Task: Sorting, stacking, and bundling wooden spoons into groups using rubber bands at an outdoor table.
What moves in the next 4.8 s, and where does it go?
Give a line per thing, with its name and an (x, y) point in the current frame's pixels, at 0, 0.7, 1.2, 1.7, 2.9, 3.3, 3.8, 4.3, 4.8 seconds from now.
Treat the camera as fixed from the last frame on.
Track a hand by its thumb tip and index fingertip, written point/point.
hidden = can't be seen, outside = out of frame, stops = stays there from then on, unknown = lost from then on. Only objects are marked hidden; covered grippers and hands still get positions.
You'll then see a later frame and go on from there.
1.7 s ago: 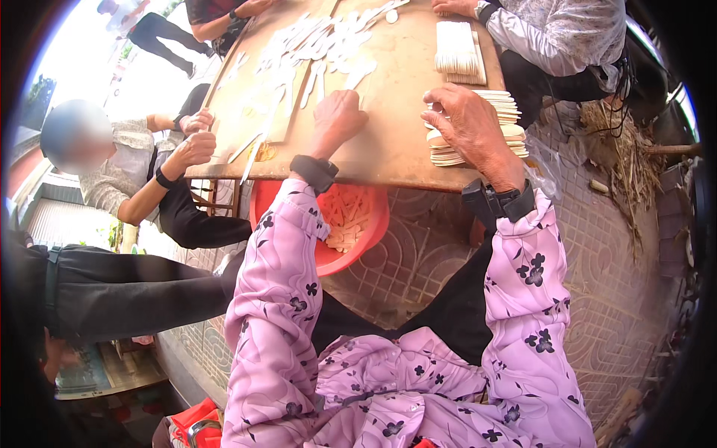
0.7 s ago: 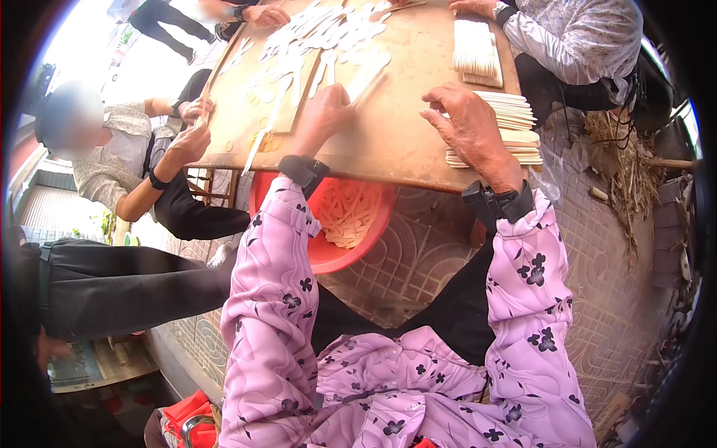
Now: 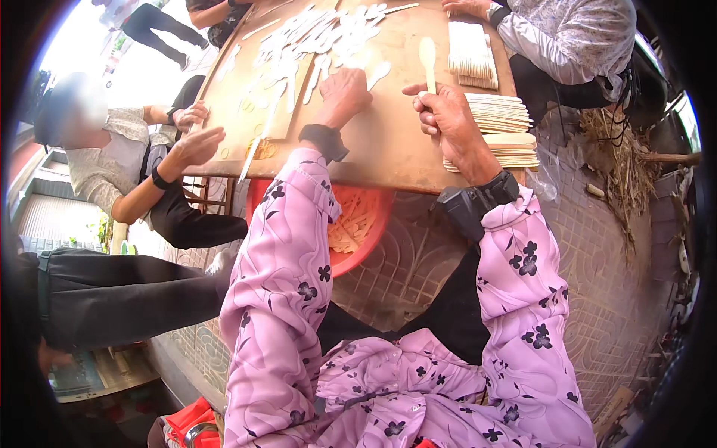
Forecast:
bunch of wooden spoons: (431, 85) (408, 117) (395, 100) (410, 115) (423, 111) (402, 120) (405, 124) (409, 120) (402, 114)
left hand: (362, 92)/(354, 91) (358, 88)/(346, 84) (351, 128)/(354, 130) (335, 90)/(319, 87) (327, 79)/(325, 78) (321, 99)/(320, 97) (360, 109)/(352, 125) (396, 119)/(384, 125) (396, 118)/(388, 114)
right hand: (422, 95)/(409, 93) (402, 106)/(396, 122) (396, 104)/(396, 107) (403, 110)/(394, 125) (413, 104)/(404, 119) (391, 115)/(384, 131) (396, 121)/(387, 128) (405, 111)/(388, 116) (407, 105)/(385, 106)

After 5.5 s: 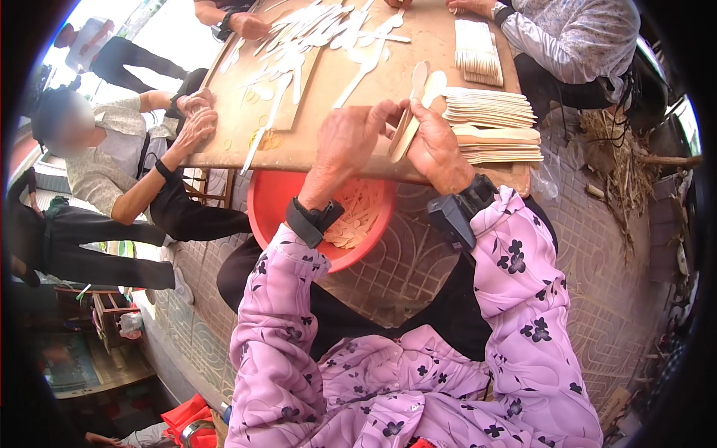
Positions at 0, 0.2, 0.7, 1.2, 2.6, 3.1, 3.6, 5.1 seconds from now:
bunch of wooden spoons: (414, 112) (413, 111) (414, 111) (410, 118) (423, 110) (430, 107) (432, 107) (430, 100)
wooden spoon: (278, 100) (278, 100) (278, 100) hidden (268, 103) (412, 113) (416, 113) hidden
left hand: (389, 104)/(382, 125) (339, 91)/(329, 97) (402, 137)/(392, 133) (300, 94)/(291, 89) (275, 102)/(273, 102) (402, 114)/(388, 115) (307, 92)/(305, 87) (388, 52)/(376, 36)
right hand: (413, 97)/(396, 103) (412, 98)/(401, 102) (396, 101)/(390, 108) (401, 106)/(393, 113) (412, 95)/(406, 106) (422, 89)/(415, 99) (421, 91)/(415, 100) (418, 84)/(411, 96)

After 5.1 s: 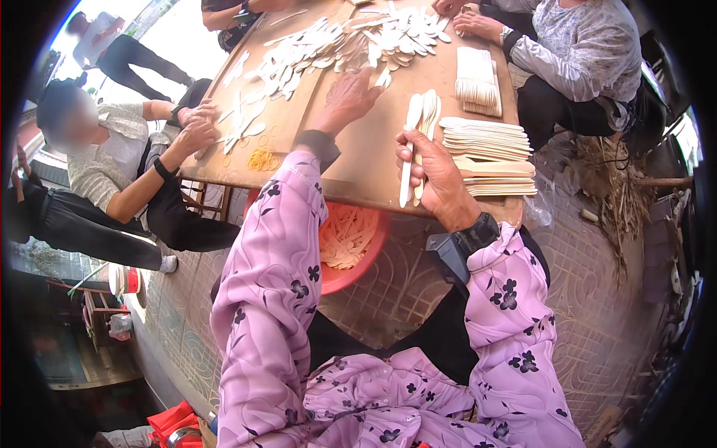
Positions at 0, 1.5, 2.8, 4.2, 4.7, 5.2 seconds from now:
bunch of wooden spoons: (418, 146) (421, 146) (405, 154) (418, 145) stops
left hand: (383, 89)/(373, 72) (303, 108)/(309, 103) (395, 146)/(382, 152) (331, 121)/(337, 119) (322, 124)/(336, 120) (318, 155)/(327, 148)
right hand: (409, 129)/(400, 140) (413, 127)/(405, 136) (398, 139)/(393, 148) (408, 130)/(404, 137) stops

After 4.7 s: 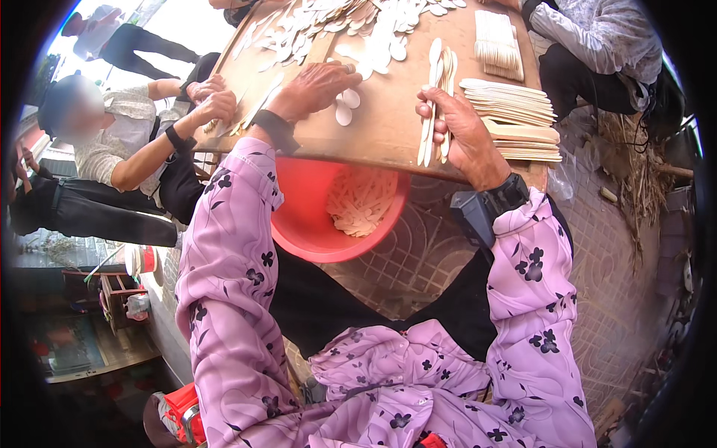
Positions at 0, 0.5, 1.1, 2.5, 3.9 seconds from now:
bunch of wooden spoons: (437, 105) (437, 105) (437, 105) (446, 99) (458, 91)
left hand: (338, 85)/(353, 81) (334, 115)/(344, 108) (358, 98)/(363, 93) (373, 83)/(365, 83) (366, 72)/(357, 74)
right hand: (427, 89)/(422, 97) (426, 90)/(422, 98) (428, 89)/(423, 98) (435, 83)/(434, 90) (446, 79)/(443, 86)

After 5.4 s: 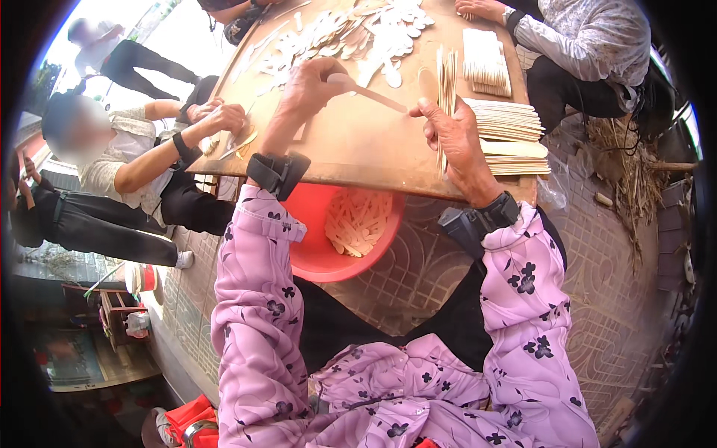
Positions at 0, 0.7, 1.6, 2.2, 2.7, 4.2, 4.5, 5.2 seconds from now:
bunch of wooden spoons: (445, 110) (453, 113) (448, 111) (435, 108) (438, 118) (437, 122) stops
wooden spoon: hidden (399, 66) (378, 91) hidden hidden hidden hidden hidden
left hand: (346, 87)/(342, 84) (370, 59)/(371, 59) (339, 83)/(339, 91) (382, 58)/(369, 76) (338, 107)/(331, 118) (343, 106)/(333, 110) (347, 112)/(337, 116) (347, 110)/(337, 108)
right hand: (421, 101)/(422, 98) (432, 102)/(430, 102) (430, 100)/(429, 102) (408, 106)/(410, 103) (420, 103)/(419, 110) (417, 106)/(421, 112) (419, 108)/(420, 113) (418, 107)/(426, 113)

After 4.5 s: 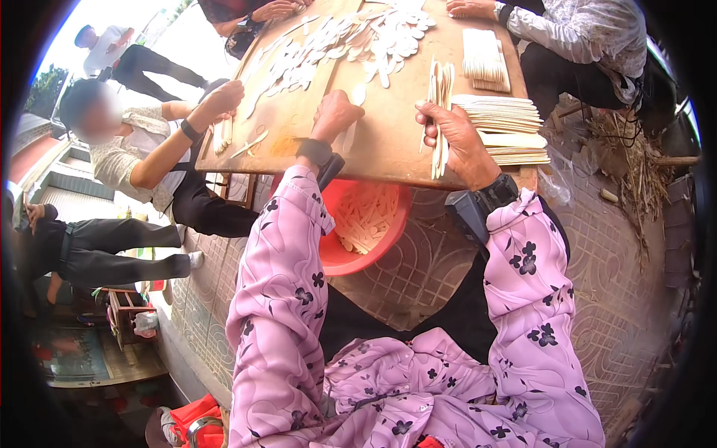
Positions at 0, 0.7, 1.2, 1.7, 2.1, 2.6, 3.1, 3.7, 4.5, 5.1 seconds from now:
bunch of wooden spoons: (439, 116) (444, 118) (434, 127) (450, 117) (450, 117) (435, 126) (448, 118) (430, 120) (407, 138) (403, 140)
wooden spoon: (352, 119) (356, 115) (422, 124) hidden hidden hidden hidden hidden hidden hidden
left hand: (356, 112)/(347, 115) (355, 109)/(346, 107) (402, 128)/(391, 138) (390, 75)/(376, 80) (354, 96)/(347, 97) (410, 124)/(396, 126) (374, 100)/(366, 104) (399, 155)/(387, 155) (380, 111)/(381, 118) (393, 110)/(377, 118)
right hand: (421, 103)/(422, 108) (421, 103)/(428, 108) (418, 116)/(416, 118) (438, 102)/(433, 108) (434, 103)/(435, 111) (421, 114)/(420, 113) (432, 107)/(432, 106) (414, 113)/(418, 107) (389, 137)/(385, 133) (386, 135)/(381, 141)

